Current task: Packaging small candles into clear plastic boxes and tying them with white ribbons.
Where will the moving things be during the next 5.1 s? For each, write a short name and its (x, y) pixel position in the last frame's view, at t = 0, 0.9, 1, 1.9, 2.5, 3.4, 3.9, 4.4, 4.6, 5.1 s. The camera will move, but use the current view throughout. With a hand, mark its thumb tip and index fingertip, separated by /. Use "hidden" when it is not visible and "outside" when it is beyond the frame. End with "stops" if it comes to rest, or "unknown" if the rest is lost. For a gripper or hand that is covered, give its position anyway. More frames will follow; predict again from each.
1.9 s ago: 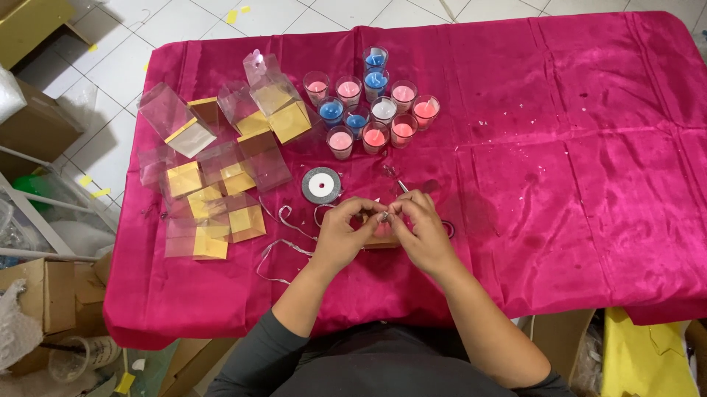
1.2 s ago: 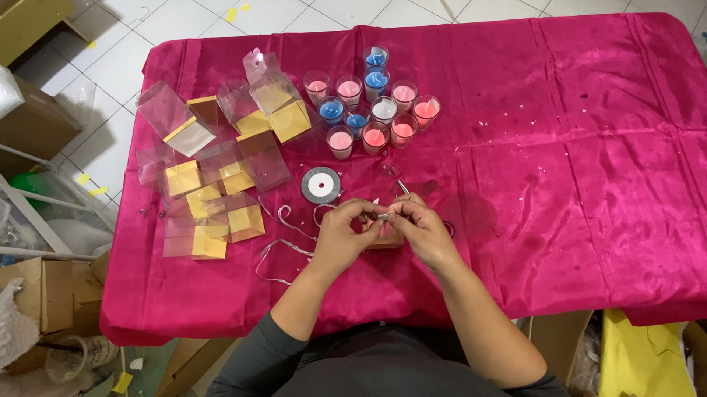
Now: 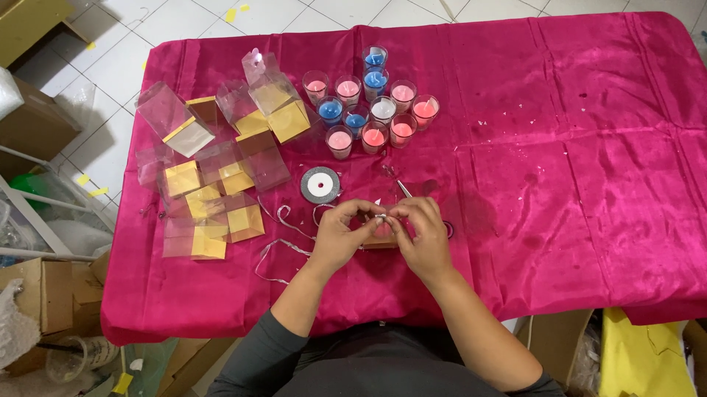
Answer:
left hand: (383, 223)/(383, 208) (382, 221)/(383, 208) (381, 221)/(382, 209) (382, 222)/(381, 211) (382, 223)/(381, 214) (380, 225)/(381, 213) (375, 219)/(376, 202) (379, 233)/(372, 229) (372, 227)/(378, 220) (376, 223)/(379, 215)

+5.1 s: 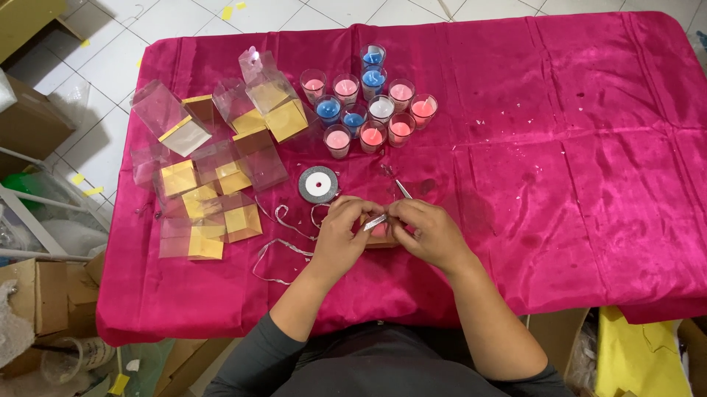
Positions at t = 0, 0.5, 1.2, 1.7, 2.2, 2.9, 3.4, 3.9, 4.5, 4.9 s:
left hand: (375, 222)/(379, 214) (379, 221)/(381, 213) (378, 225)/(380, 213) (377, 222)/(379, 213) (372, 224)/(371, 209) (373, 224)/(370, 214) (378, 216)/(374, 214) (373, 215)/(372, 213) (369, 220)/(359, 219) (389, 236)/(376, 231)
right hand: (393, 224)/(386, 217) (389, 224)/(385, 219) (389, 221)/(387, 217) (392, 221)/(389, 217) (398, 218)/(396, 217) (392, 226)/(400, 229) (391, 221)/(395, 220) (396, 223)/(403, 221) (406, 217)/(399, 212) (394, 229)/(391, 227)

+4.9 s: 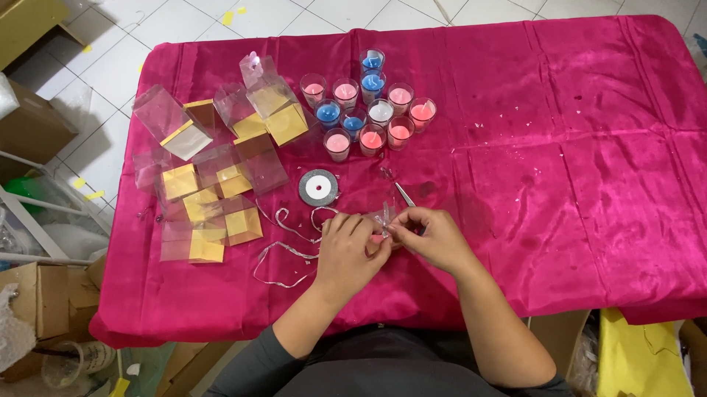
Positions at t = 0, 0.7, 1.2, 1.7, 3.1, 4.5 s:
white ribbon piece: (384, 227) (379, 216) stops
left hand: (389, 239)/(376, 234) (367, 217)/(371, 213) (366, 221)/(360, 215) (368, 222)/(372, 213) (369, 219)/(368, 219) (376, 222)/(361, 228)
right hand: (394, 233)/(391, 231) (393, 218)/(388, 213) (383, 213)/(382, 207) (384, 217)/(382, 207) (389, 214)/(391, 216) (396, 216)/(394, 218)

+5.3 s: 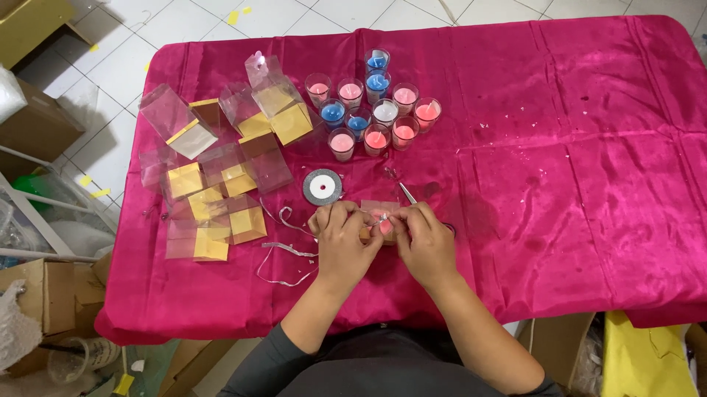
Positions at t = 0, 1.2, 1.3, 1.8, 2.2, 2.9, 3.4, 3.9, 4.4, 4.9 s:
clear gift box with pink candle inside: (381, 224) (381, 223) (382, 223) (379, 221) (379, 221) (380, 222) (402, 205) (499, 138) (505, 128) (506, 125)
white ribbon piece: (383, 217) (380, 217) (381, 217) (382, 216) (381, 216) (378, 217) (404, 200) (512, 121) (518, 109) (520, 105)
left hand: (373, 229)/(369, 227) (370, 217)/(368, 215) (370, 217)/(368, 215) (375, 221)/(364, 205) (375, 234)/(352, 200) (378, 249)/(356, 212) (396, 231)/(375, 195) (484, 157)/(473, 125) (493, 142)/(484, 119) (488, 142)/(482, 117)
right hand: (394, 219)/(396, 220) (395, 219)/(397, 221) (396, 218)/(398, 221) (398, 229)/(403, 213) (394, 235)/(405, 219) (403, 253)/(405, 194) (408, 231)/(415, 183) (498, 163)/(518, 127) (504, 148)/(523, 127) (504, 144)/(524, 123)

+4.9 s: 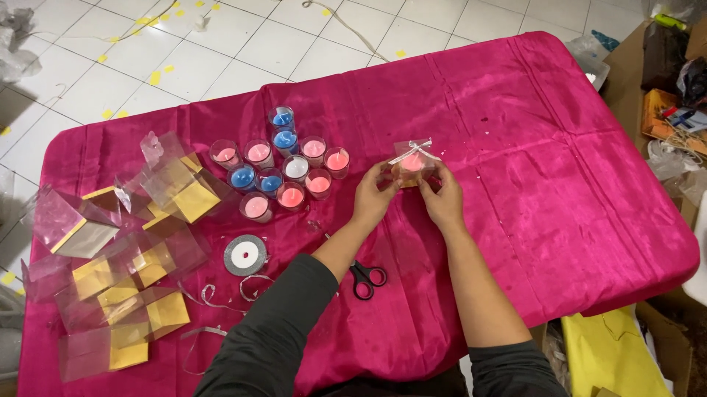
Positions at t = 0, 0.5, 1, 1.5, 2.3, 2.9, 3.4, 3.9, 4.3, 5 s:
clear plastic box with gold base: (183, 191) (183, 191) (183, 191) (183, 191) (183, 191) (197, 197) (233, 210) (265, 278) (291, 299) (303, 298)
left hand: (401, 182)/(392, 160) (401, 192)/(393, 164) (400, 200)/(393, 174) (373, 230)/(374, 207) (208, 280)/(196, 281) (214, 242)/(151, 222) (223, 278)/(184, 252) (249, 296)/(233, 262) (243, 310)/(273, 273) (292, 309)/(293, 300)
right hand: (418, 181)/(431, 158) (417, 182)/(431, 157) (411, 187)/(433, 156) (406, 204)/(446, 169) (244, 273)/(236, 228) (198, 244)/(199, 178) (228, 250)/(244, 185) (280, 319)/(280, 280) (303, 316)/(302, 295) (315, 319)/(317, 316)

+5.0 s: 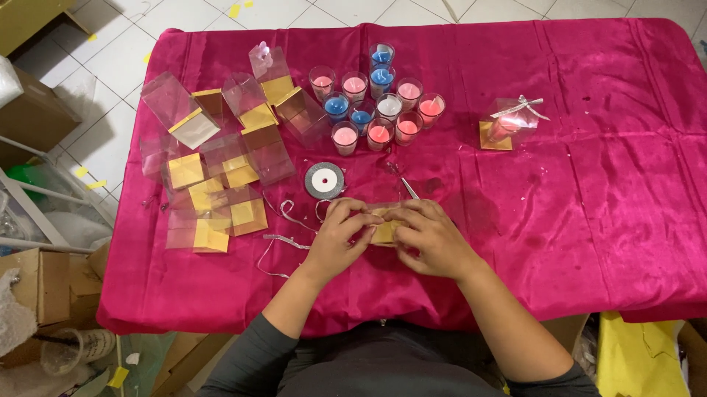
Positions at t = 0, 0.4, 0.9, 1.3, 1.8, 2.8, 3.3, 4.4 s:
clear plastic box with gold base: (382, 226) (385, 221) (381, 214) (374, 210) (367, 214) stops
pale pink candle in glass: (345, 138) (345, 138) (345, 138) (345, 138) (345, 138) (343, 142) (355, 160) (375, 179)
left hand: (375, 230)/(379, 222) (365, 222)/(378, 225) (373, 246)/(364, 218) (374, 232)/(352, 217) (373, 238)/(354, 213) (347, 161)/(328, 133) (357, 169)/(338, 142) (364, 245)/(348, 190)
right hand: (395, 244)/(399, 241) (400, 239)/(412, 227) (396, 232)/(404, 228) (394, 227)/(404, 231) (398, 169)/(398, 162) (361, 151)/(355, 143) (366, 166)/(368, 129) (377, 188)/(383, 157)

